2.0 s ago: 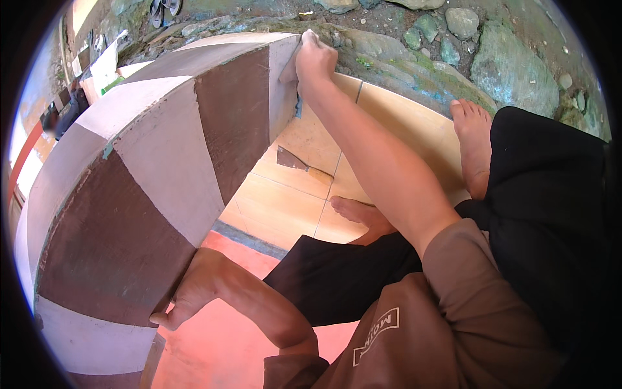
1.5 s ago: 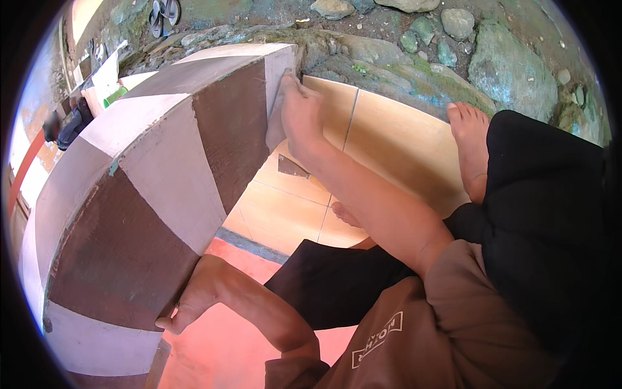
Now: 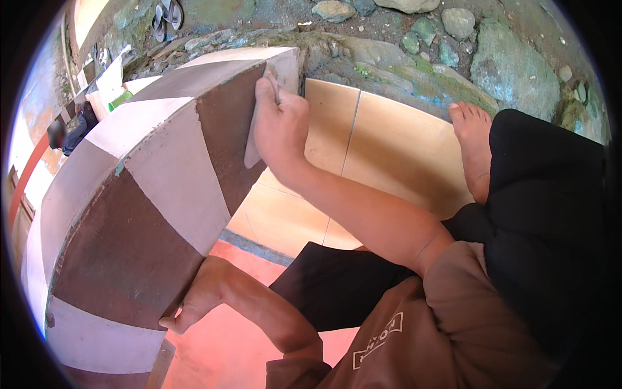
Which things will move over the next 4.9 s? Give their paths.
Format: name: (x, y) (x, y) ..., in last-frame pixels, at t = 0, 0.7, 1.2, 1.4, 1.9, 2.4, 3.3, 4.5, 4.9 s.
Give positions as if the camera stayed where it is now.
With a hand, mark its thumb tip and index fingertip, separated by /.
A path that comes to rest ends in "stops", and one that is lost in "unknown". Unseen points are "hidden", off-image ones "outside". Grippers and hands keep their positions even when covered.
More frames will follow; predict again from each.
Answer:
folded gray-brown sandpaper: (257, 126) (321, 43) (287, 109) (276, 128) (281, 98) (301, 72) (307, 71) (325, 76) (315, 87)
right hand: (279, 65)/(272, 91) (321, 40)/(312, 60) (307, 63)/(297, 88) (293, 80)/(286, 104) (299, 57)/(291, 77) (315, 42)/(299, 66) (321, 44)/(308, 62) (347, 45)/(335, 50) (312, 63)/(319, 58)

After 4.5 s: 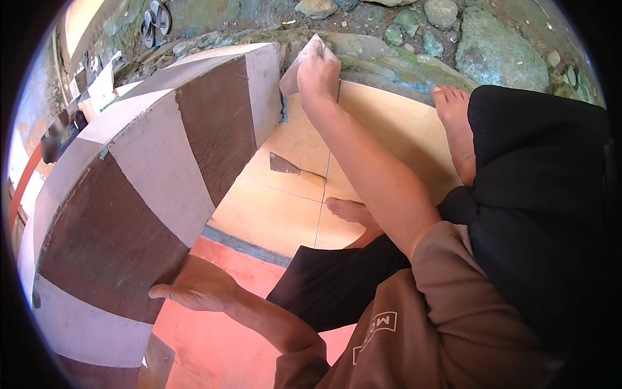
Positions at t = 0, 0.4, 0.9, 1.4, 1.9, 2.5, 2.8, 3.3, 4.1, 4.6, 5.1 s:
folded gray-brown sandpaper: (295, 72) (288, 84) (290, 77) (288, 70) (287, 75) (285, 66) (285, 45) (282, 76) (285, 83) (279, 79) (280, 71)
left hand: (147, 296)/(133, 258) (150, 293)/(135, 259) (154, 283)/(146, 251) (156, 276)/(147, 248) (159, 276)/(149, 250) (162, 278)/(155, 254) (166, 279)/(154, 256) (166, 282)/(159, 259) (161, 279)/(151, 253) (160, 284)/(151, 254) (161, 278)/(156, 252)
right hand: (314, 39)/(304, 46) (283, 60)/(289, 55) (282, 52)/(290, 48) (284, 42)/(290, 39) (283, 43)/(290, 39) (287, 34)/(289, 34) (284, 28)/(287, 26) (283, 47)/(287, 45) (283, 55)/(285, 54) (283, 48)/(285, 51) (285, 45)/(289, 48)

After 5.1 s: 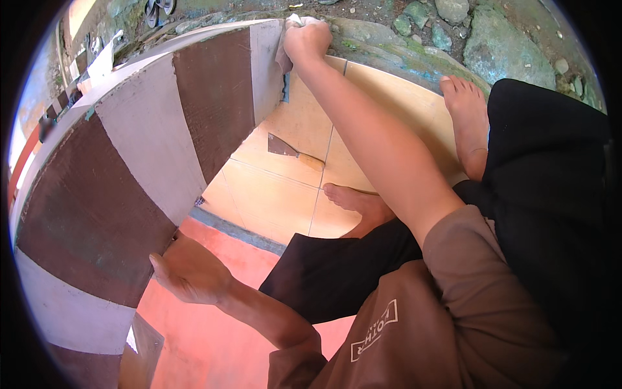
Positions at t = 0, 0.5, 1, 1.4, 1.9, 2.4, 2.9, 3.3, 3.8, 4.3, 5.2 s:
folded gray-brown sandpaper: (284, 53) (292, 91) (307, 87) (316, 94) (327, 103) (328, 113) (329, 121) (334, 119) (335, 117) (335, 118) (331, 126)
putty knife with wooden handle: (295, 154) (295, 154) (295, 154) (294, 153) (322, 153) (342, 72) (307, 64) (308, 49) (302, 52) (310, 47) (310, 53)
left hand: (147, 261)/(143, 234) (289, 168)/(264, 145) (295, 150)/(267, 136) (272, 135)/(266, 130) (268, 135)/(270, 130) (323, 111)/(307, 81) (321, 116)/(309, 113) (321, 113)/(312, 113) (321, 111)/(312, 111) (319, 112)/(311, 110) (306, 113)/(295, 113)
right hand: (291, 27)/(295, 31) (292, 95)/(295, 87) (310, 95)/(308, 77) (286, 80)/(277, 59) (295, 157)/(271, 135) (321, 45)/(317, 49) (287, 42)/(292, 48) (284, 53)/(284, 47) (271, 64)/(283, 35) (267, 49)/(281, 44) (290, 43)/(278, 57)

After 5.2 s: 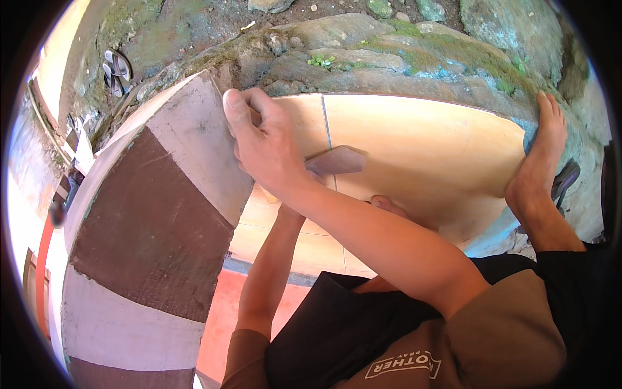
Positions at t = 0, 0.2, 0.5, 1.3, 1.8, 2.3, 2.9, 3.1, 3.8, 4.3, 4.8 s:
folded gray-brown sandpaper: (334, 161) (337, 160) (339, 159) (333, 156) (337, 154) (331, 147) (333, 146) (337, 143) (339, 139) (343, 142) (341, 147)
putty knife with wooden handle: (238, 131) (240, 125) (242, 131) (240, 114) (243, 121) (234, 109) (239, 106) (245, 106) (243, 124) (255, 125) (260, 136)
left hand: (299, 156)/(286, 161) (315, 161)/(299, 159) (318, 158)/(301, 155) (316, 162)/(293, 154) (315, 159)/(290, 149) (315, 155)/(285, 144) (326, 164)/(292, 144) (324, 161)/(297, 144) (322, 158)/(302, 141) (319, 157)/(305, 145) (323, 164)/(286, 139)
right hand: (227, 96)/(225, 116) (234, 80)/(236, 115) (226, 93)/(223, 112) (210, 110)/(224, 100) (211, 115)/(225, 106) (205, 108)/(220, 98) (208, 96)/(218, 91) (212, 97)/(223, 95) (217, 66)/(219, 79) (229, 72)/(230, 104) (226, 88)/(226, 104)

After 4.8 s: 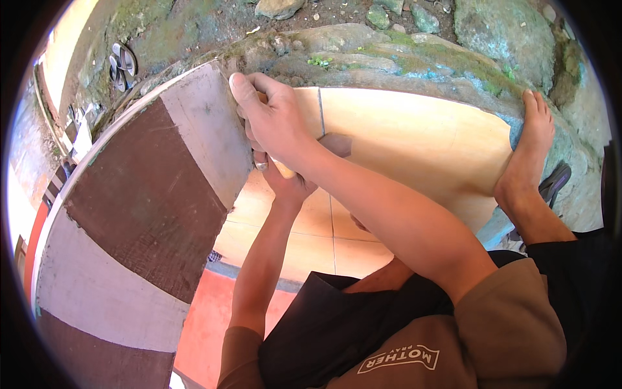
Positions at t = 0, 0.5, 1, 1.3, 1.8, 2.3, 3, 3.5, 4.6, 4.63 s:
folded gray-brown sandpaper: (332, 146) (305, 164) (291, 165) (281, 166) (234, 84) (237, 69) (257, 101) (244, 107) (240, 95) (240, 100)
putty knife with wooden handle: (258, 124) (315, 96) (349, 127) stops
left hand: (315, 162)/(281, 135) (300, 172)/(290, 161) (304, 174)/(289, 171) (303, 175)/(275, 173) (315, 166)/(294, 159) (307, 168)/(288, 159) (304, 166)/(292, 156) (306, 168)/(294, 158) (303, 166)/(295, 152) (304, 167)/(295, 152)
right hand: (231, 77)/(228, 95) (300, 101)/(315, 67) (292, 192)/(286, 178) (301, 185)/(305, 171) (224, 98)/(231, 75) (229, 80)/(240, 63) (232, 63)/(243, 64) (235, 65)/(240, 63) (230, 56)/(236, 68) (230, 59)/(237, 70)

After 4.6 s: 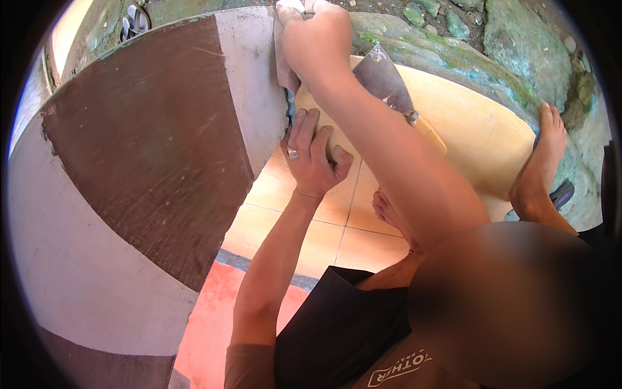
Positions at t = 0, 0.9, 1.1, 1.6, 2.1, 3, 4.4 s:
folded gray-brown sandpaper: (284, 60) (284, 52) (283, 70) (281, 58) (282, 80) (279, 69) (281, 63)
right hand: (284, 14)/(287, 28) (286, 7)/(290, 17) (281, 16)/(288, 23) (283, 9)/(290, 21) (285, 18)/(288, 31) (285, 13)/(287, 26) (286, 7)/(291, 15)

